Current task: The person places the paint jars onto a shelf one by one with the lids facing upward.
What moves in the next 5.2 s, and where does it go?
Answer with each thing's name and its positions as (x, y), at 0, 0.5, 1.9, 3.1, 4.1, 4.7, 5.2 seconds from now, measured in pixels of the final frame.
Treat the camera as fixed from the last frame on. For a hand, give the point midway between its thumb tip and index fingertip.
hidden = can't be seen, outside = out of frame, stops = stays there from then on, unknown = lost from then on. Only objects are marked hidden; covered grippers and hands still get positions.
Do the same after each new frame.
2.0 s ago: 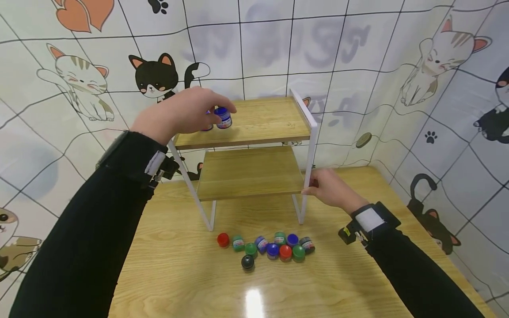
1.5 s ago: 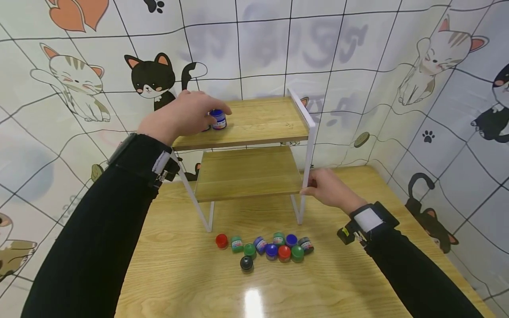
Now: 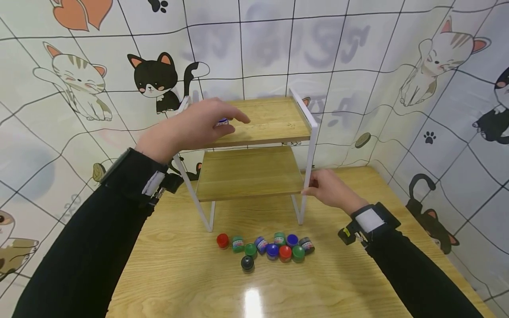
left hand: (243, 128) (257, 147) (242, 222) (230, 243) stops

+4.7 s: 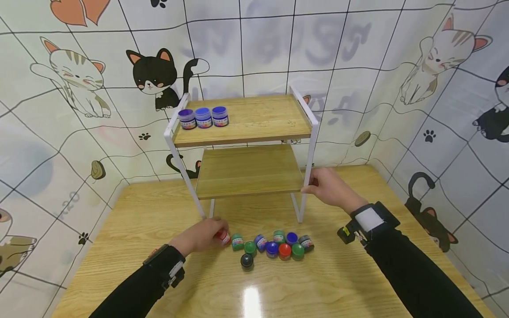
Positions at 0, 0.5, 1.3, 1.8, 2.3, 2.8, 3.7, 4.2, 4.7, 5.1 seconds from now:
red paint jar: (224, 238) (223, 238) (222, 234) (223, 231) (227, 227) (230, 218) (242, 201) (250, 176) (249, 145) (248, 125)
left hand: (229, 238) (228, 241) (227, 236) (229, 230) (234, 226) (237, 219) (249, 203) (258, 178) (257, 145) (256, 122)

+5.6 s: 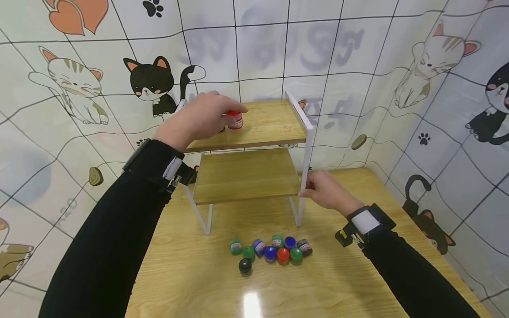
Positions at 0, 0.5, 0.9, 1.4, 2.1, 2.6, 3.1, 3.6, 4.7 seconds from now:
left hand: (244, 115) (242, 117) (242, 117) (242, 116) (245, 120) (258, 143) (257, 168) (251, 206) (246, 238)

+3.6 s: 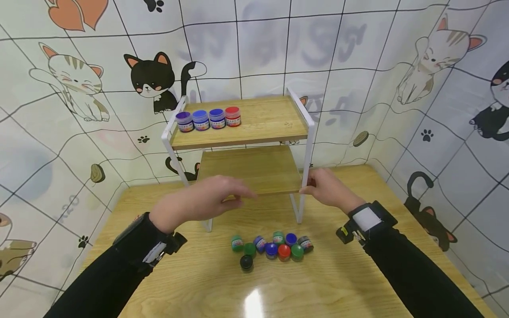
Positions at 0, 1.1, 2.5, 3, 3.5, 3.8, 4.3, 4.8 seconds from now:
left hand: (253, 203) (247, 235) (247, 245) (246, 246) (243, 244) (243, 243) (244, 238) (244, 233)

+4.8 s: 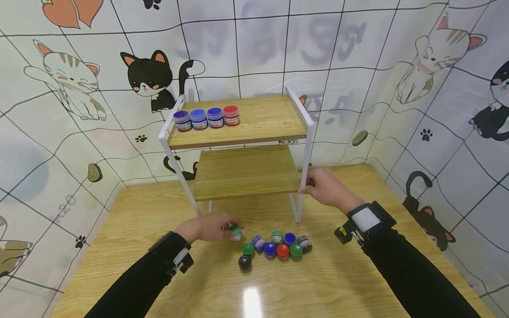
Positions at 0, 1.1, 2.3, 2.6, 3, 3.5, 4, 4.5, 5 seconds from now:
light green paint jar: (235, 233) (239, 227) (257, 205) (262, 193) (265, 174) (261, 136) (256, 119) (249, 115) (248, 116)
left hand: (242, 233) (247, 227) (266, 203) (271, 192) (273, 173) (270, 134) (264, 115) (258, 110) (256, 111)

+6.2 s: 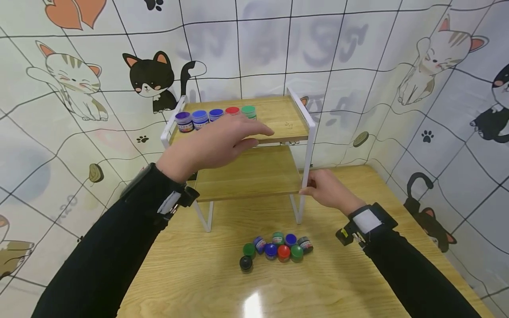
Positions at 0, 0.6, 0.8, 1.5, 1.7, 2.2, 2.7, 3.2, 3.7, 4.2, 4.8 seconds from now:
black paint jar: (246, 263) (246, 263) (246, 263) (246, 263) (246, 263) (246, 263) (247, 261) (242, 259) (236, 252) (233, 248) (232, 245)
left hand: (268, 140) (265, 170) (264, 180) (257, 218) (254, 227) (253, 243) (258, 248) (249, 254) (241, 256) (240, 251) (243, 246)

